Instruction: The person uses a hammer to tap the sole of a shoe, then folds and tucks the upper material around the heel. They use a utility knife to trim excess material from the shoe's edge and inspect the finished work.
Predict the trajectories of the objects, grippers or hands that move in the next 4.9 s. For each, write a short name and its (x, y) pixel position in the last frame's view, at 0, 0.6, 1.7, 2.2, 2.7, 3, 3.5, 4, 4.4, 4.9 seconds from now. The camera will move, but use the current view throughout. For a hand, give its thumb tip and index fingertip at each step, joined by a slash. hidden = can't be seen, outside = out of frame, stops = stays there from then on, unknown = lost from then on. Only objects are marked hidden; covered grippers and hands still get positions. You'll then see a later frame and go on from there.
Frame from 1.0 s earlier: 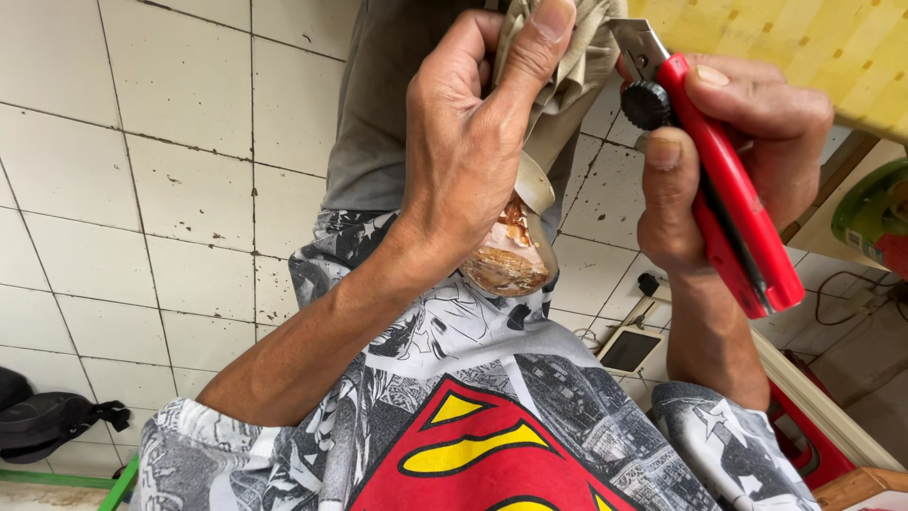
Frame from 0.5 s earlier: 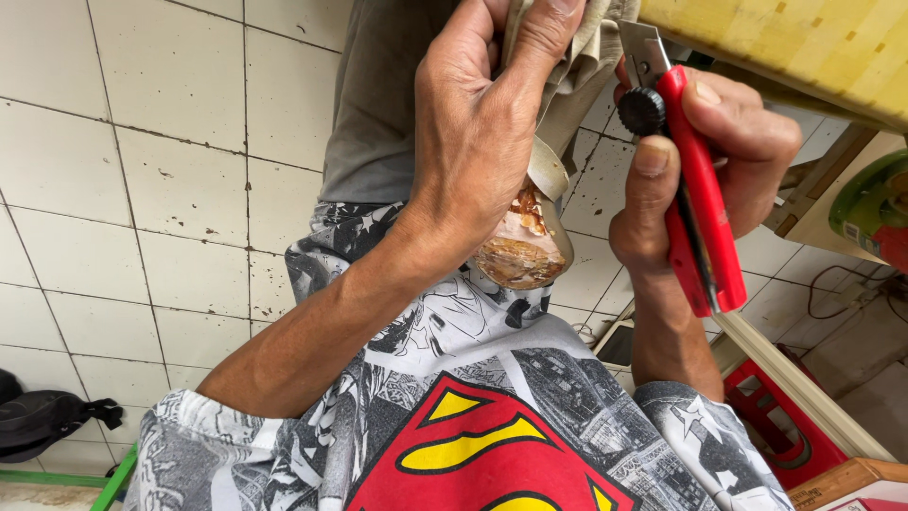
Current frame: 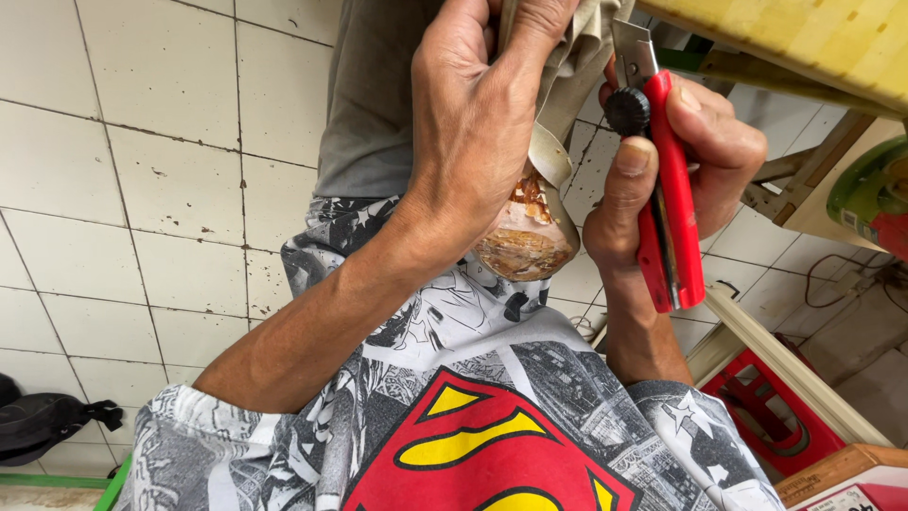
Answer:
worn shoe sole with glue residue: (539, 163) (536, 162) (548, 160) (510, 173) (483, 180) (494, 179) (521, 206) (473, 146) (483, 147) (505, 155)
beige shoe upper: (570, 54) (565, 70) (567, 75) (524, 107) (496, 119) (510, 119) (543, 157) (497, 193) (520, 189) (574, 126)
red utility knife: (661, 173) (653, 187) (637, 220) (740, 117) outside outside hidden hidden hidden hidden
left hand: outside/(546, 34) outside/(534, 48) outside/(537, 43) (501, 61)/(538, 52) (453, 66)/(535, 67) (479, 66)/(553, 64) (525, 125)/(582, 129) (426, 51)/(500, 65) (448, 54)/(521, 73) (478, 80)/(535, 86)
right hand: (643, 150)/(679, 117) (633, 166)/(669, 121) (618, 197)/(648, 157) unknown

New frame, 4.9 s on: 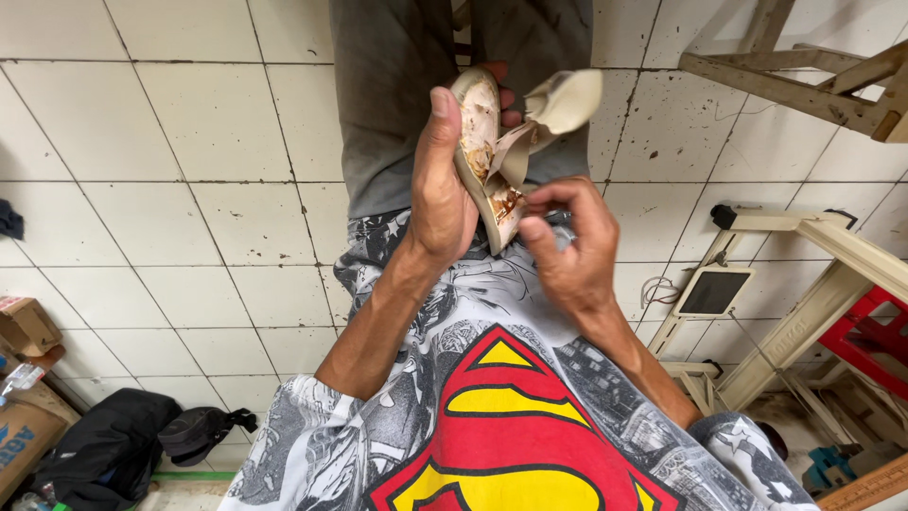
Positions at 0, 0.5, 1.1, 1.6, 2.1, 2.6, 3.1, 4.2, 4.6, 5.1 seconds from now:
worn shoe sole with glue residue: (482, 162) (503, 176) (519, 172) (495, 153) (502, 208) (510, 223) (519, 226) (538, 233) (545, 285) (513, 339)
beige shoe upper: (546, 116) (566, 116) (546, 101) (873, 138) hidden hidden hidden hidden hidden hidden
left hand: (434, 101)/(501, 84) (484, 124)/(527, 91) (491, 91)/(551, 96) (432, 41)/(526, 44) (457, 65)/(549, 89) (476, 86)/(570, 113) (490, 91)/(574, 117) (564, 191)/(570, 143) (579, 261)/(586, 225) (541, 317)/(569, 240)
right hand: (528, 217)/(538, 201) (535, 177)/(551, 166) (560, 163)/(565, 160) (854, 162)/(856, 171) (645, 165)/(654, 131) (532, 153)/(542, 145) (536, 154)/(554, 142) (598, 114)/(558, 103) (598, 161)/(585, 109) (723, 192)/(663, 91)

